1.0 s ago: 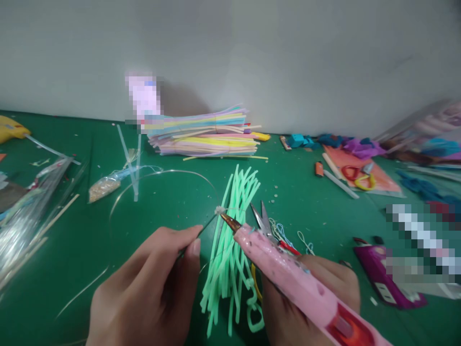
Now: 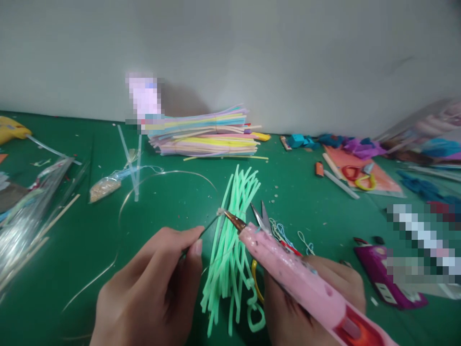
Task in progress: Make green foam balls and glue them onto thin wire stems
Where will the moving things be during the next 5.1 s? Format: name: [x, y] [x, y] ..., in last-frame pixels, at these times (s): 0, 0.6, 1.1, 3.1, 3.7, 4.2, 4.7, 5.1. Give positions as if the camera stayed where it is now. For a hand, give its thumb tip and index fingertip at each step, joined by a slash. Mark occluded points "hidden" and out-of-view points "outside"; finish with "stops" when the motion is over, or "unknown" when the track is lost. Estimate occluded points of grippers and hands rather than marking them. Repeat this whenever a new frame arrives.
pink hot glue gun: [298, 286] [302, 284] [303, 281] hidden [365, 282] [344, 269] [325, 277] [328, 277]
thin wire stem with clear strands: [210, 224] [214, 227] [213, 227] [211, 223] [208, 223] [206, 221] [218, 229] [219, 230]
left hand: [195, 252]/[200, 237] [198, 254]/[205, 241] [194, 253]/[202, 241] [194, 253]/[200, 238] [196, 245]/[203, 234] [211, 241]/[210, 247] [226, 250]/[218, 255] [226, 254]/[221, 258]

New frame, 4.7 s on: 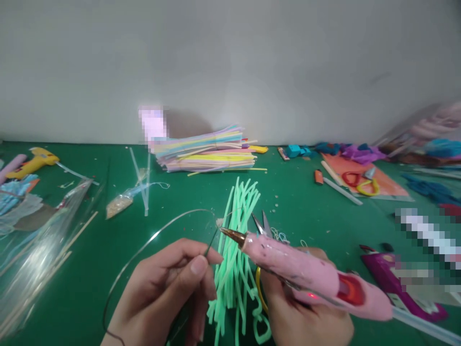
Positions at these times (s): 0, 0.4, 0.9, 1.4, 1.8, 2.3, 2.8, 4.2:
pink hot glue gun: [308, 277] [310, 277] [307, 285] [306, 287] [307, 288] [309, 285] [304, 286] [315, 297]
left hand: [218, 252]/[215, 259] [219, 255]/[218, 262] [214, 248]/[218, 257] [212, 249]/[218, 260] [212, 249]/[216, 260] [214, 252]/[211, 257] [212, 255]/[217, 267] [219, 260]/[221, 278]
right hand: [264, 250]/[275, 266] [266, 252]/[277, 267] [263, 254]/[276, 270] [264, 255]/[277, 274] [264, 256]/[275, 275] [262, 251]/[280, 270] [262, 261]/[277, 279] [272, 254]/[283, 286]

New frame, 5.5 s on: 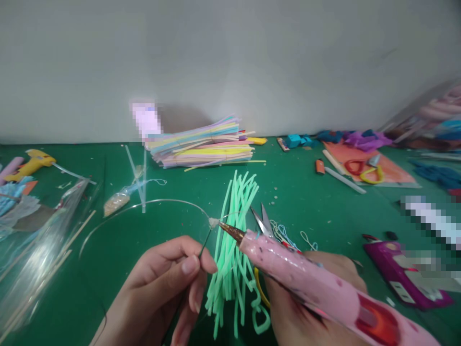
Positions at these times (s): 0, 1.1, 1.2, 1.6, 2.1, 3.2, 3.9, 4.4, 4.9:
pink hot glue gun: [311, 286] [305, 285] [305, 284] [305, 282] [304, 284] [305, 285] [297, 289] [302, 289] [300, 287]
right hand: [261, 247]/[277, 279] [259, 251]/[276, 271] [257, 252]/[276, 273] [258, 255]/[275, 270] [274, 267]/[277, 272] [264, 267]/[270, 263] [265, 264]/[276, 272] [263, 265]/[275, 267] [270, 261]/[281, 263]

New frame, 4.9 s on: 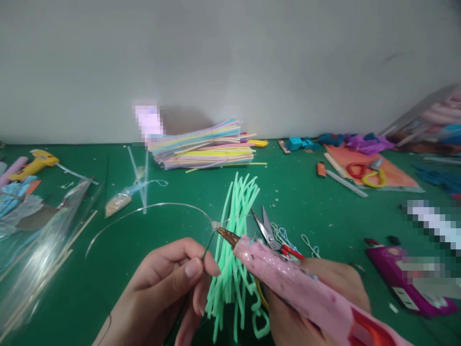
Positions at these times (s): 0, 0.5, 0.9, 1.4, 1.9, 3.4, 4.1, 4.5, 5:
pink hot glue gun: [301, 291] [305, 288] [295, 290] [341, 268] [318, 212] [302, 219] stops
thin wire stem with clear strands: [210, 240] [210, 240] [208, 240] [200, 232] [192, 239] [198, 253] [204, 250] stops
left hand: [204, 259]/[214, 273] [205, 258]/[212, 274] [206, 254]/[211, 269] [205, 252]/[204, 254] [159, 268]/[177, 247] [165, 264]/[183, 256] [173, 261]/[188, 251] [172, 259]/[192, 250] [171, 259]/[191, 249]
right hand: [271, 264]/[281, 267] [270, 266]/[281, 269] [268, 268]/[278, 276] [285, 245]/[296, 264] [314, 214]/[315, 230] [241, 231]/[241, 237] [265, 234]/[255, 264] [226, 252]/[227, 263] [224, 255]/[237, 267]

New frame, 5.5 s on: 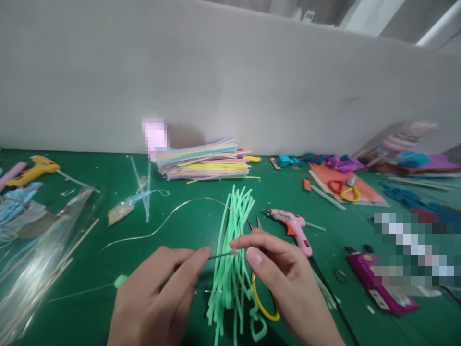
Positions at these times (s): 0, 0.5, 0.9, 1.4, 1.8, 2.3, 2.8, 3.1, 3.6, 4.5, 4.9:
thin wire stem with clear strands: [223, 255] [225, 255] [223, 254] [223, 255] [217, 248] [222, 251] [221, 251] [217, 247] [230, 276] [229, 266] [225, 260]
left hand: [189, 266]/[209, 253] [190, 272]/[211, 251] [190, 267]/[211, 251] [190, 269]/[212, 252] [189, 272]/[205, 252] [190, 285]/[212, 256] [192, 279]/[211, 252] [188, 272]/[205, 253] [198, 277]/[227, 268] [186, 279]/[213, 263] [185, 278]/[213, 258]
right hand: [242, 246]/[230, 249] [248, 237]/[231, 237] [233, 251]/[228, 251] [234, 244]/[231, 255] [243, 256]/[241, 236] [238, 245]/[234, 243] [236, 245]/[231, 248] [229, 253]/[236, 227] [249, 281]/[238, 280] [242, 264]/[237, 260] [237, 253]/[234, 261]

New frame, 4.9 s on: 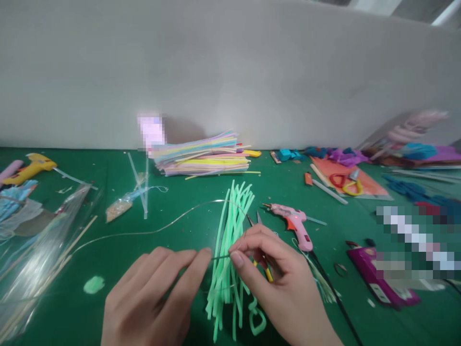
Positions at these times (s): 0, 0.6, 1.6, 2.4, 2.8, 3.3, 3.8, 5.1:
thin wire stem with clear strands: [221, 257] [220, 257] [216, 249] [215, 252] [211, 249] [213, 248] [213, 251] [215, 259]
left hand: [180, 276]/[208, 255] [184, 275]/[209, 255] [186, 268]/[207, 248] [197, 278]/[213, 257] [180, 287]/[205, 257] [190, 285]/[210, 253] [190, 279]/[211, 255] [198, 275]/[214, 264]
right hand: [234, 250]/[230, 258] [231, 251]/[227, 259] [235, 252]/[232, 248] [224, 262]/[217, 253] [229, 264]/[227, 247] [226, 254]/[217, 246] [225, 258]/[214, 251] [222, 258]/[221, 273]

